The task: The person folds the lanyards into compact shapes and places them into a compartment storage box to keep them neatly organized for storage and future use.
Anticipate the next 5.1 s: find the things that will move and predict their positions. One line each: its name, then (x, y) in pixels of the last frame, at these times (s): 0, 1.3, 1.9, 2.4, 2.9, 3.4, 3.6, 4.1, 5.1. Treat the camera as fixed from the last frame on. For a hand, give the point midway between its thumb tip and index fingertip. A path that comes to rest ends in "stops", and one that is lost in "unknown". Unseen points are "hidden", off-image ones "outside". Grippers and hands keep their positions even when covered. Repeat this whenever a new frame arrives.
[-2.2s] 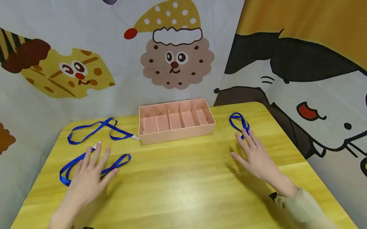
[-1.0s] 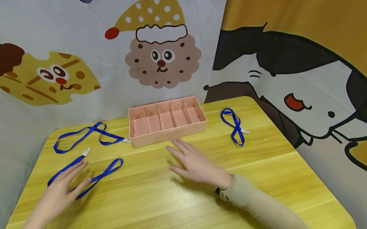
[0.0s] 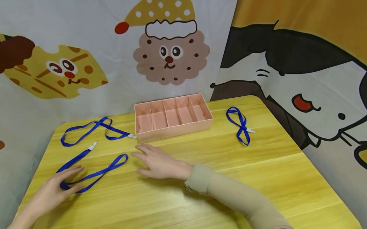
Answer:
blue lanyard with white clip: (86, 178) (90, 179) (112, 177) (141, 170) (162, 162) (177, 156) (177, 155) (179, 152) (178, 142)
left hand: (85, 178) (87, 185) (111, 181) (141, 174) (161, 166) (159, 163) (155, 162) (150, 160) (144, 151)
right hand: (133, 162) (125, 172) (147, 168) (174, 163) (199, 157) (218, 151) (221, 149) (222, 147) (223, 136)

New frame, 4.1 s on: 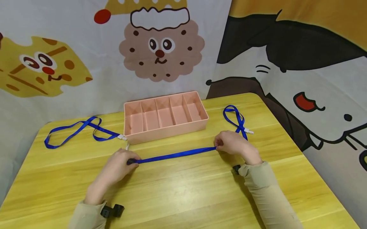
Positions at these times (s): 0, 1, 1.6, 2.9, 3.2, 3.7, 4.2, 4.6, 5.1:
blue lanyard with white clip: (170, 156) (169, 146) (168, 147) (173, 135) (173, 135) (174, 137) stops
left hand: (140, 163) (133, 154) (127, 158) (127, 152) (128, 154) (128, 156) (129, 152) (129, 155) (131, 158)
right hand: (218, 149) (219, 137) (223, 133) (233, 114) (233, 114) (231, 114) (231, 112) (232, 113) (234, 111)

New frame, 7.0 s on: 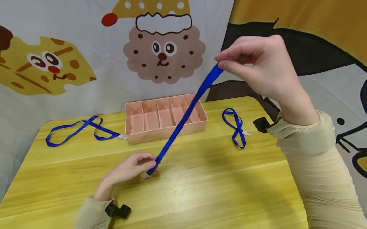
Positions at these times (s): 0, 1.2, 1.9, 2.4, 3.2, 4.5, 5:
blue lanyard with white clip: (183, 120) (193, 99) (189, 105) (187, 103) (181, 106) (177, 137) (173, 142)
left hand: (158, 164) (184, 125) (180, 126) (178, 125) (173, 129) (173, 152) (176, 149)
right hand: (221, 62) (228, 31) (225, 36) (219, 36) (217, 36) (206, 95) (192, 118)

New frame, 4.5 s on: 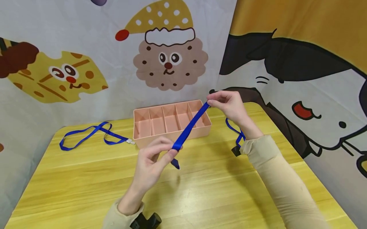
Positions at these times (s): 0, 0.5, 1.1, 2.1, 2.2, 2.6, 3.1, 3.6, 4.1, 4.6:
blue lanyard with white clip: (182, 138) (179, 143) (174, 148) (165, 149) (164, 148) (163, 149) (164, 149) (166, 148) (168, 148) (166, 142)
left hand: (179, 151) (181, 147) (175, 140) (161, 133) (161, 133) (161, 132) (162, 131) (164, 131) stops
right hand: (209, 100) (196, 121) (181, 142) (169, 159) (169, 160) (169, 163) (169, 163) (170, 148) stops

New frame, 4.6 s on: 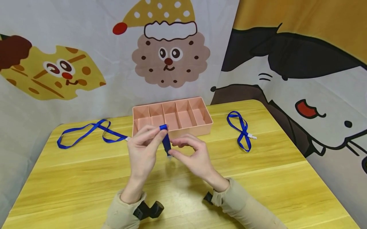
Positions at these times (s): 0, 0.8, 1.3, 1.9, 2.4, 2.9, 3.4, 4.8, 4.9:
blue lanyard with white clip: (166, 142) (167, 145) (168, 147) (165, 147) (165, 146) (171, 144) (184, 147) (182, 142) (183, 143)
left hand: (166, 129) (168, 130) (167, 130) (157, 125) (152, 121) (153, 123) (164, 125) (178, 135) (177, 135)
right hand: (172, 148) (170, 149) (167, 154) (168, 157) (170, 156) (174, 151) (181, 145) (178, 148) (178, 148)

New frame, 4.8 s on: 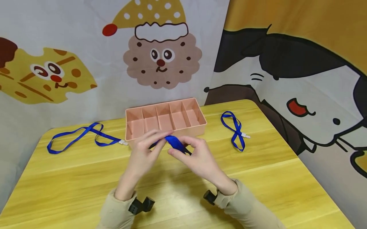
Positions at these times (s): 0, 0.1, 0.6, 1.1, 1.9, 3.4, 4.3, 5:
blue lanyard with white clip: (175, 143) (176, 144) (175, 143) (174, 144) (172, 153) (185, 144) (178, 144) (177, 142)
left hand: (171, 136) (170, 136) (170, 135) (170, 135) (171, 134) (185, 141) (179, 138) (178, 138)
right hand: (171, 149) (171, 149) (171, 147) (170, 151) (171, 149) (186, 131) (182, 134) (181, 138)

